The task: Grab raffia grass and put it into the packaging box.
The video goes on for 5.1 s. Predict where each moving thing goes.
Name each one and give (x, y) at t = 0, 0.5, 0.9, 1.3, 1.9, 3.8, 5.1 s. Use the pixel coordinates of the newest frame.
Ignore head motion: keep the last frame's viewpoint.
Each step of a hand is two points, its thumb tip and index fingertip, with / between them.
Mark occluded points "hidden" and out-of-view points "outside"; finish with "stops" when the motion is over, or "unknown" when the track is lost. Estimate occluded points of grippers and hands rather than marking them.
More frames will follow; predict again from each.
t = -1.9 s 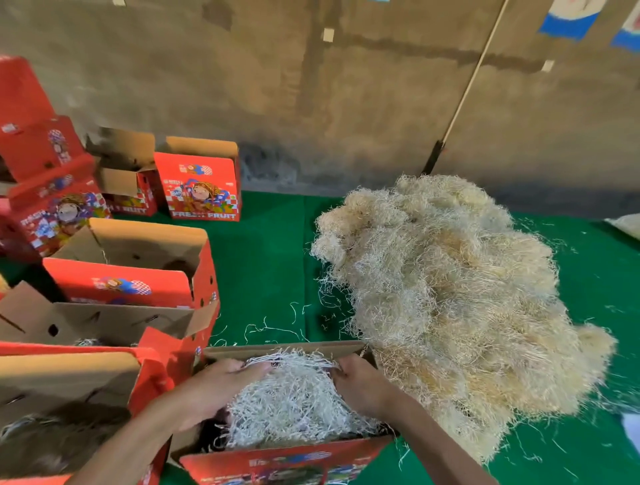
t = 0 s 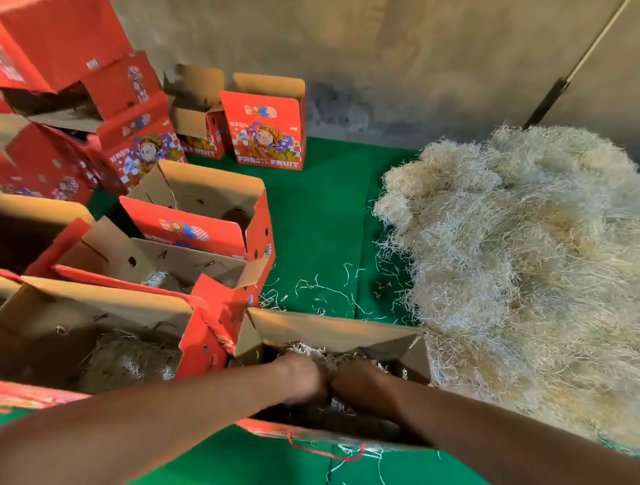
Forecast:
bunch of raffia grass: (325, 375) (325, 389) (326, 400) (320, 405) (322, 410) (321, 405) (323, 412)

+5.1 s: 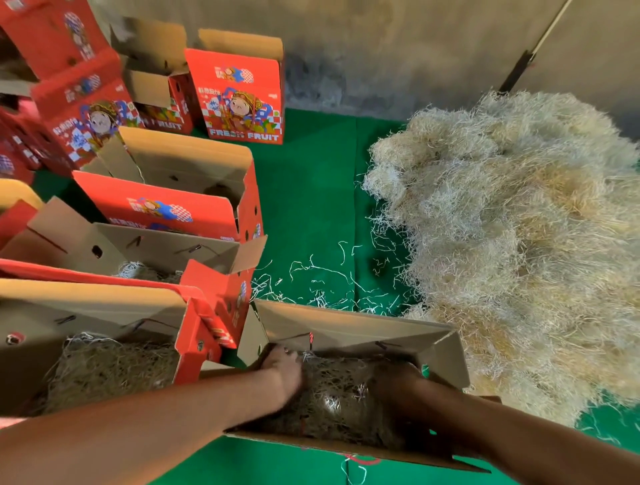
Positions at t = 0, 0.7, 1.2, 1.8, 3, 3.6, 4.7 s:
left hand: (290, 374)/(295, 364) (304, 387)/(314, 378) (297, 381)/(298, 370) (314, 392)/(330, 377) (323, 378)/(333, 361) (314, 380)/(315, 375) (290, 397)/(295, 379)
right hand: (385, 389)/(379, 378) (370, 387)/(370, 388) (351, 410)/(357, 389) (358, 375)/(359, 371) (360, 401)/(352, 393) (350, 394)/(356, 387) (343, 410)/(345, 388)

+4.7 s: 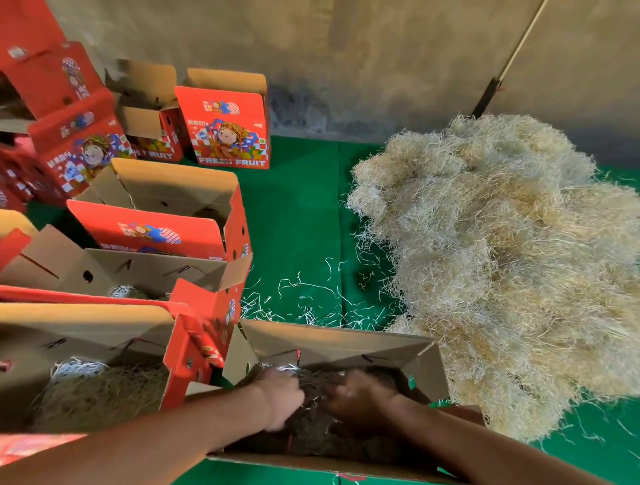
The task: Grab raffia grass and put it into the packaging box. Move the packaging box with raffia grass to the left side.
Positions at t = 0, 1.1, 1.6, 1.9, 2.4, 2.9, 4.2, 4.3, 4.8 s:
bunch of raffia grass: (320, 415) (326, 393) (326, 393) hidden hidden hidden hidden hidden hidden
red fruit packaging box: (335, 402) (345, 391) (351, 341) (347, 304) (317, 250) (238, 231) (125, 208) stops
left hand: (280, 412)/(285, 394) (298, 326)/(297, 300) (319, 257)/(319, 254) (327, 220)/(329, 214) (316, 203)/(324, 177) (251, 178)/(248, 163) (186, 90)/(186, 66) (191, 93)/(190, 69) (189, 107)/(189, 80)
right hand: (332, 422)/(334, 400) (425, 358)/(419, 339) (430, 332)/(447, 306) (435, 300)/(426, 316) (391, 238)/(385, 241) (302, 209)/(298, 221) (230, 105)/(235, 88) (235, 105)/(239, 87) (247, 99)/(251, 103)

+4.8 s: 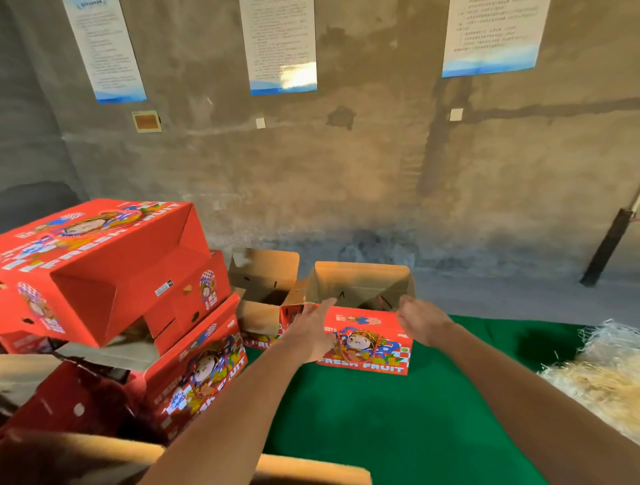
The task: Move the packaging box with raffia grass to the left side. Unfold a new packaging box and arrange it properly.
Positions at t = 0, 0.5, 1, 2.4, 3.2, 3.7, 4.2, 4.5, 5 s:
red fruit packaging box: (360, 322) (458, 429) outside hidden hidden hidden hidden outside hidden
left hand: (333, 333)/(334, 296) (408, 427)/(423, 369) outside unknown
right hand: (403, 313)/(405, 314) (559, 433)/(581, 468) outside unknown

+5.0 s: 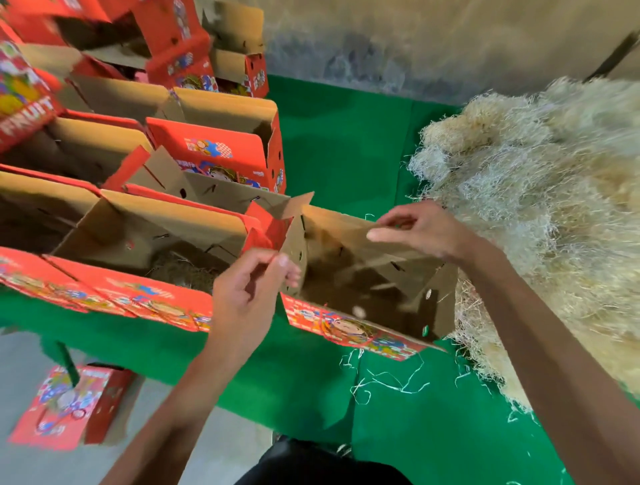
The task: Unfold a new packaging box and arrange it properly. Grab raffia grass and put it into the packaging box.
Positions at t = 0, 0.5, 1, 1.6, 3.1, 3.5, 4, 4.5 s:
red fruit packaging box: (365, 285) (362, 287) (364, 285) (364, 282) (358, 283) (371, 282) (376, 251) (376, 251)
bunch of raffia grass: hidden hidden hidden hidden (513, 195) (507, 219) (530, 115) (472, 34)
left hand: (282, 259)/(292, 270) (333, 323)/(318, 331) (319, 335)/(308, 346) (373, 311)/(369, 309) (475, 242)/(480, 240) (460, 229)/(465, 226) (409, 145)/(408, 147) (376, 71)/(422, 112)
right hand: (374, 230)/(375, 229) (375, 222)/(388, 237) (378, 217)/(394, 232) (376, 216)/(398, 233) (453, 266)/(499, 222) (472, 256)/(480, 240) (544, 77)/(544, 122) outside

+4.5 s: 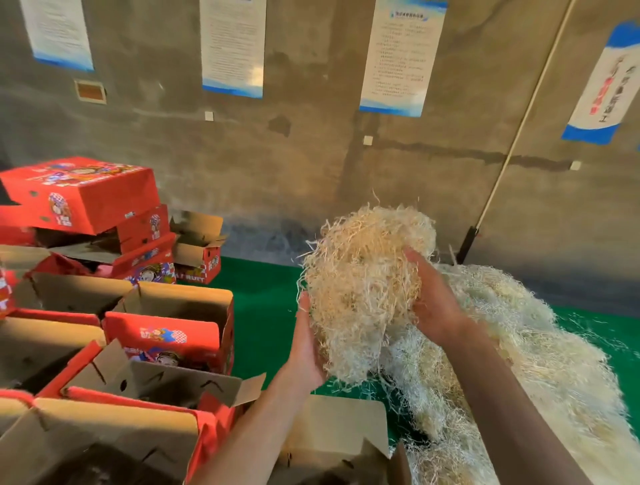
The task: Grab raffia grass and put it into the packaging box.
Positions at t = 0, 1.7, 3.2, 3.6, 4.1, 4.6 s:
bunch of raffia grass: (365, 285) (441, 320) (470, 225) (477, 218) (460, 171) (353, 238)
small tuft of raffia grass: hidden (275, 329) (426, 321) hidden hidden hidden
left hand: (313, 291)/(347, 310) (268, 334)/(258, 335) (451, 335)/(437, 346) (413, 412)/(418, 415) (391, 370)/(389, 383) (340, 305)/(359, 320)
right hand: (406, 245)/(398, 241) (490, 318)/(483, 342) (483, 218)/(483, 244) (490, 208)/(480, 229) (482, 154)/(470, 168) (363, 224)/(376, 243)

